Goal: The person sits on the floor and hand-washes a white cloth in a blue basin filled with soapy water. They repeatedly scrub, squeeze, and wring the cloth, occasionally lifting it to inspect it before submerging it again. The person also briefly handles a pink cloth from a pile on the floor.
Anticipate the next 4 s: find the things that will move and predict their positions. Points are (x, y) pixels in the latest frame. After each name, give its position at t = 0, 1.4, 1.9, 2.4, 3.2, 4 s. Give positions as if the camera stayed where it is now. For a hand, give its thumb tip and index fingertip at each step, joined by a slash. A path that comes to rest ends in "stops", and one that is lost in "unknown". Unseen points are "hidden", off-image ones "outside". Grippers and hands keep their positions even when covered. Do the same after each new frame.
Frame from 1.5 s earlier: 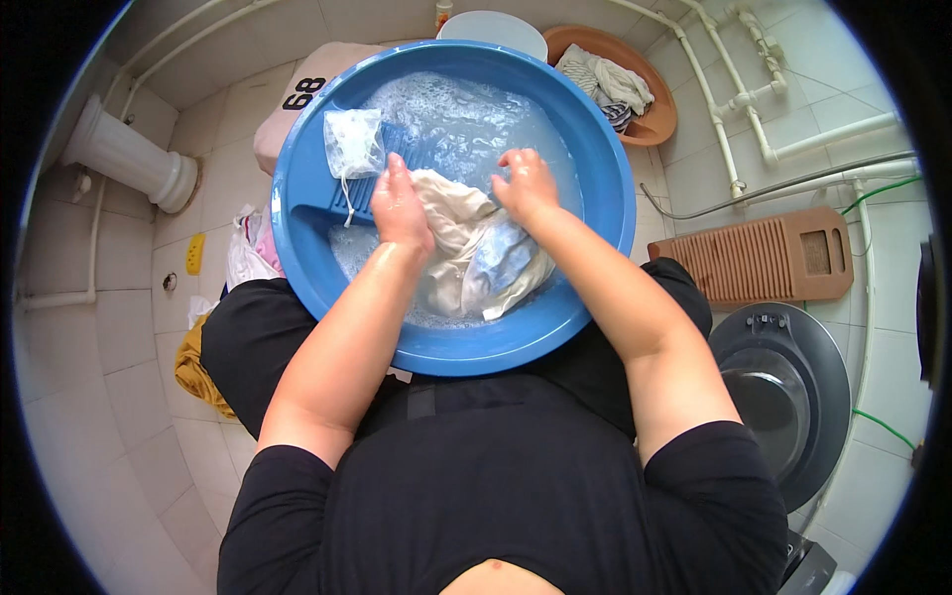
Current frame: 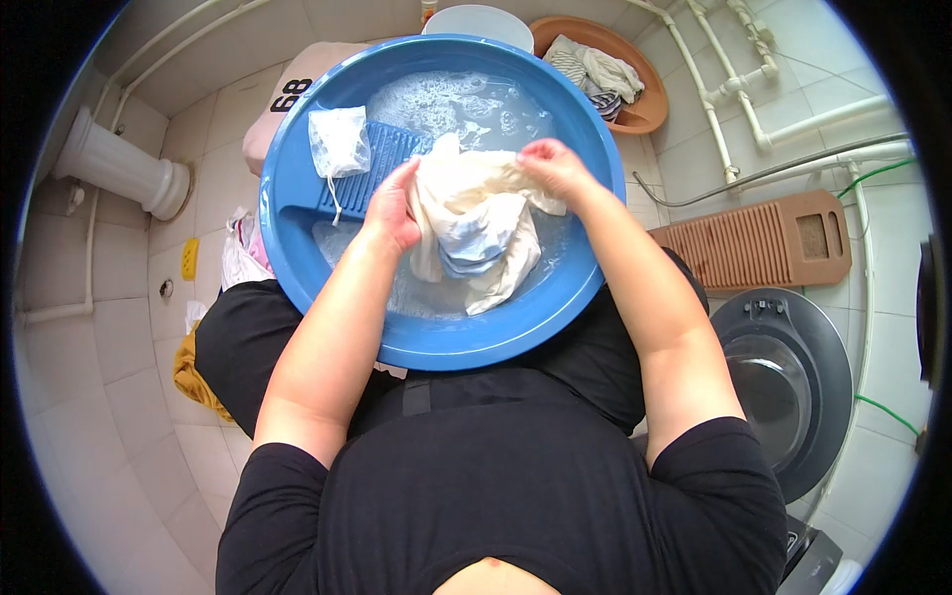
left hand: (419, 160)/(442, 160) (438, 165)/(472, 162) (452, 188)/(442, 161) (450, 192)/(464, 198) (414, 182)/(442, 175) (421, 184)/(455, 189)
right hand: (516, 165)/(522, 159) (473, 158)/(468, 177) (523, 222)/(520, 218) (503, 241)/(497, 240) (495, 184)/(514, 175) (412, 223)/(423, 221)

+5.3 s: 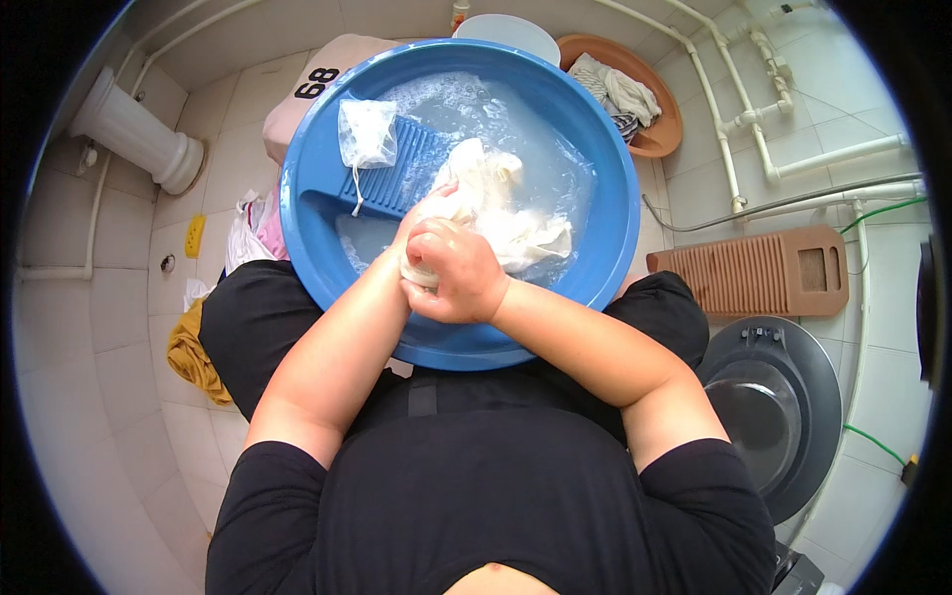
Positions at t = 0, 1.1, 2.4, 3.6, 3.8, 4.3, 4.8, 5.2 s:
cream garment with light blue patch: (491, 213) (485, 236) (461, 238) (464, 230) (462, 251) (472, 250) (476, 228) (468, 234)
left hand: (442, 184)/(468, 189) (508, 267)/(513, 245) (429, 164)/(446, 164) (420, 171)/(410, 164) (419, 164)/(421, 160) (436, 179)/(454, 178) (444, 176)/(452, 175) (408, 164)/(433, 162)
right hand: (417, 268)/(427, 254) (498, 185)/(489, 177) (458, 208)/(473, 206) (489, 201)/(503, 189) (439, 205)/(443, 185) (448, 181)/(454, 183) (500, 160)/(508, 173) (502, 184)/(517, 180)

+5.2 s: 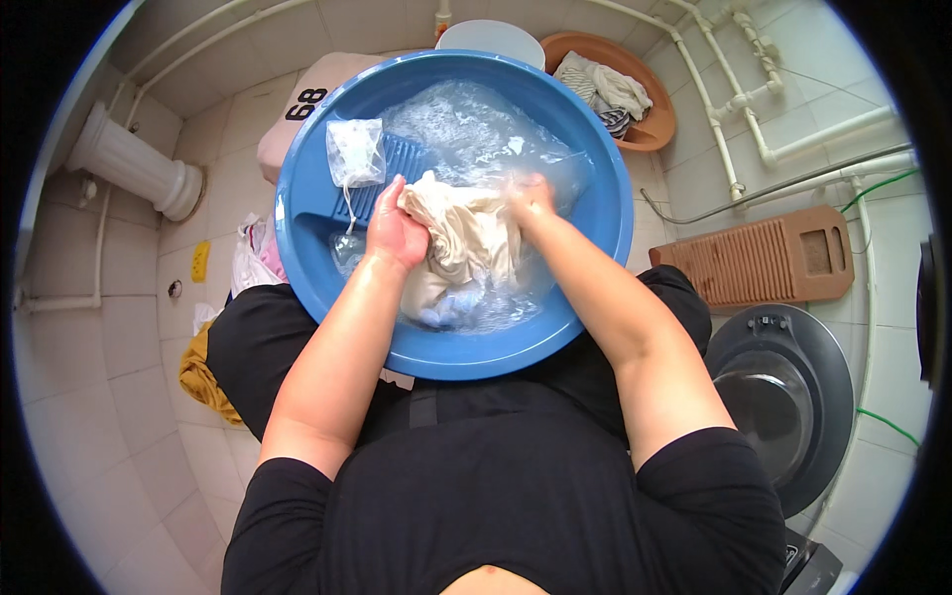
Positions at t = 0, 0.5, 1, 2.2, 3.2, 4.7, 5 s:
cream garment with light blue patch: (464, 244) (486, 238) (468, 259) (454, 224) (467, 252) (466, 256) (467, 244)
left hand: (397, 179)/(422, 176) (422, 194)/(444, 200) (481, 226)/(477, 211) (426, 190)/(454, 196) (424, 197)/(411, 192) (418, 186)/(424, 184) (416, 196)/(431, 197)
right hand: (495, 191)/(510, 186) (406, 220)/(427, 215) (468, 164)/(460, 174) (409, 279)/(411, 261) (486, 213)/(501, 205) (476, 178)/(489, 186) (384, 291)/(392, 270)

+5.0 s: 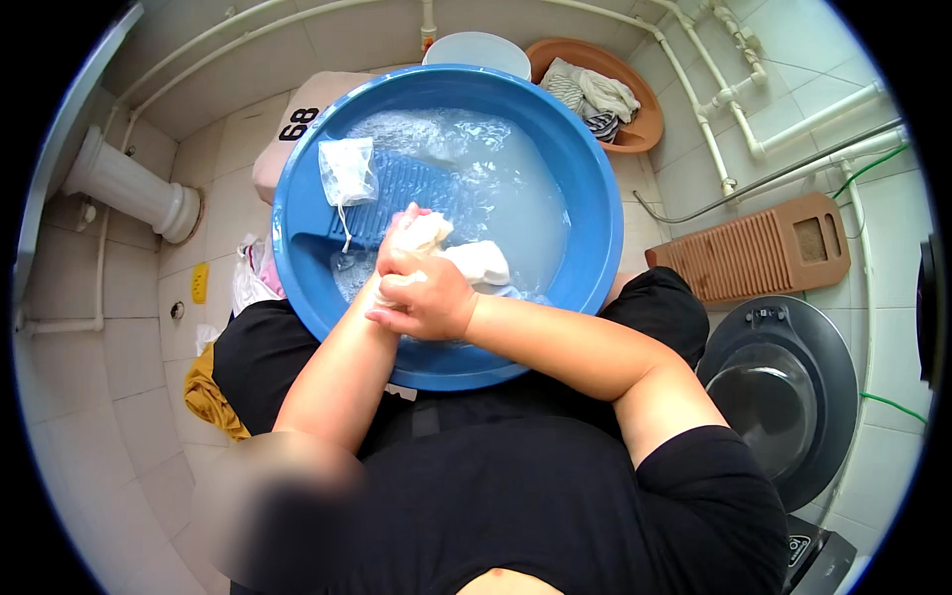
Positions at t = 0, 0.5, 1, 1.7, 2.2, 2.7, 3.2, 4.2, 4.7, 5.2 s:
cream garment with light blue patch: (461, 256) (464, 298) (472, 258) (480, 252) (470, 249) (448, 177) (422, 192) (434, 218) (418, 209) (477, 237)
left hand: (410, 210)/(424, 211) (431, 208)/(442, 221) (412, 202)/(413, 196) (459, 233)/(426, 206) (428, 267)/(434, 240) (434, 151)/(443, 117) (380, 184)/(445, 171) (435, 201)/(455, 178) (399, 191)/(431, 187) (472, 261)/(470, 239)
right hand: (382, 305)/(389, 284) (420, 235)/(431, 240) (484, 225)/(499, 228) (506, 178)/(527, 168) (518, 216)/(528, 193) (490, 189)/(489, 162) (471, 195)/(480, 169) (480, 169)/(449, 166) (449, 198)/(465, 159) (472, 173)/(438, 202)

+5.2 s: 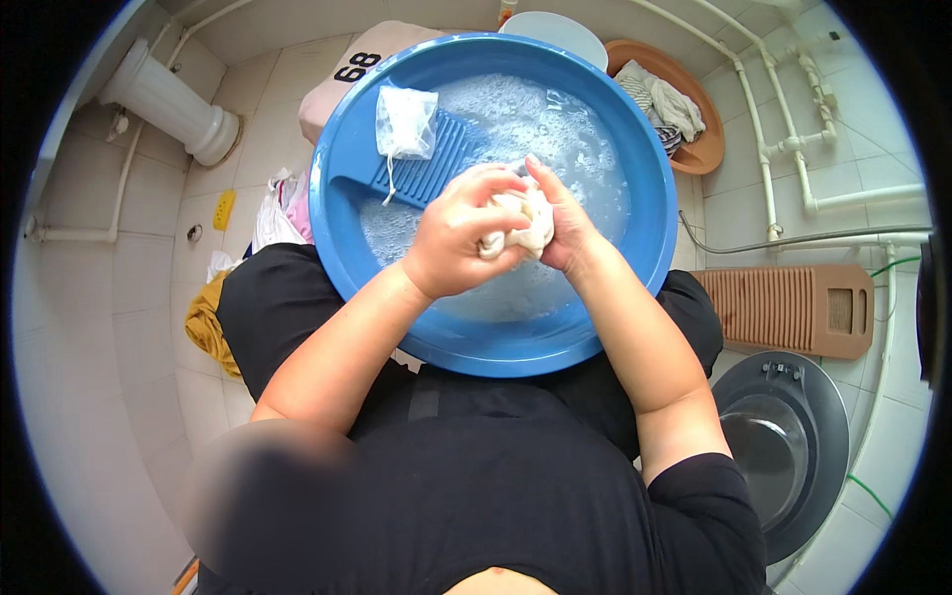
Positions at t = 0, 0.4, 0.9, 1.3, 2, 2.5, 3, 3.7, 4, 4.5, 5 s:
cream garment with light blue patch: (521, 220) (497, 194) (486, 210) (482, 217) (480, 217) (629, 89) (666, 111) stops
white garment: (274, 217) (274, 217) (274, 217) (274, 217) (274, 217) (274, 217) (274, 217) (274, 217) (274, 217) (274, 217) (283, 241)
left hand: (519, 247)/(524, 224) (461, 160)/(474, 151) (458, 169)/(476, 172) (461, 179)/(478, 183) (450, 170)/(487, 177) (418, 149)/(474, 142) (444, 165)/(482, 167) (484, 162)/(459, 118) (175, 168)/(184, 148) (309, 290)/(307, 289) (312, 274)/(314, 281)
right hand: (537, 155)/(492, 176) (526, 157)/(509, 150) (505, 175)/(513, 176) (505, 184)/(511, 186) (495, 186)/(509, 182) (711, 133)/(661, 107) (591, 134)/(564, 134) (497, 182)/(499, 154) (367, 180)/(362, 148) (391, 174)/(384, 165) (444, 165)/(440, 164)

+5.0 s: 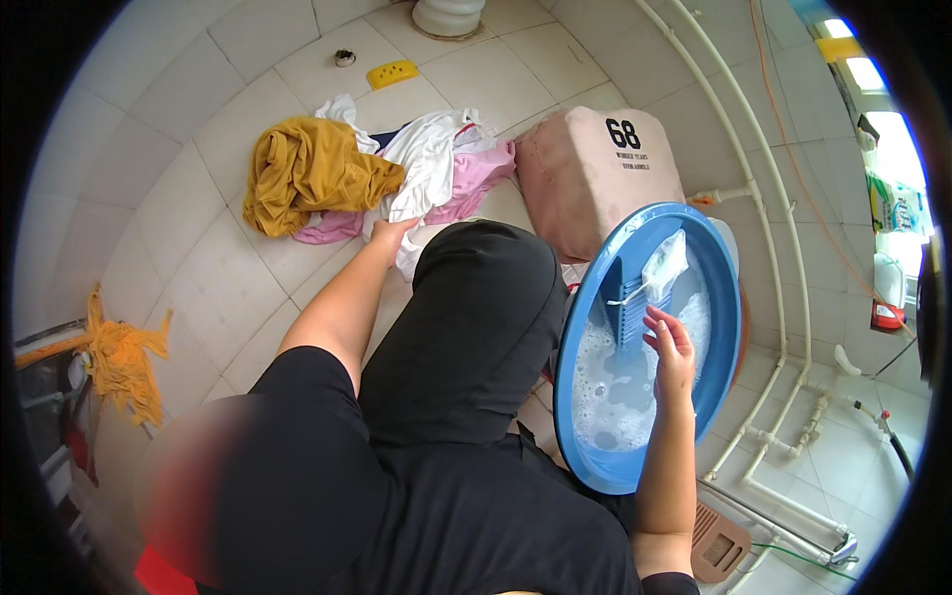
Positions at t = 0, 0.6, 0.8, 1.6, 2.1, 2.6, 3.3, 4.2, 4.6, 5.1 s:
white garment: (422, 167) (472, 69) (654, 66) (697, 357) (637, 382) (616, 392) (618, 408) (608, 376) (631, 388) (614, 377)
left hand: (416, 220)/(405, 222) outside unknown
right hand: (661, 322)/(653, 312) (641, 346)/(633, 334) (656, 365)/(651, 352) (730, 404)/(726, 386) (682, 390)/(696, 378) (605, 392)/(631, 365) (631, 391)/(635, 376) (599, 384)/(606, 381) (617, 392)/(637, 373) (663, 354)/(663, 357)

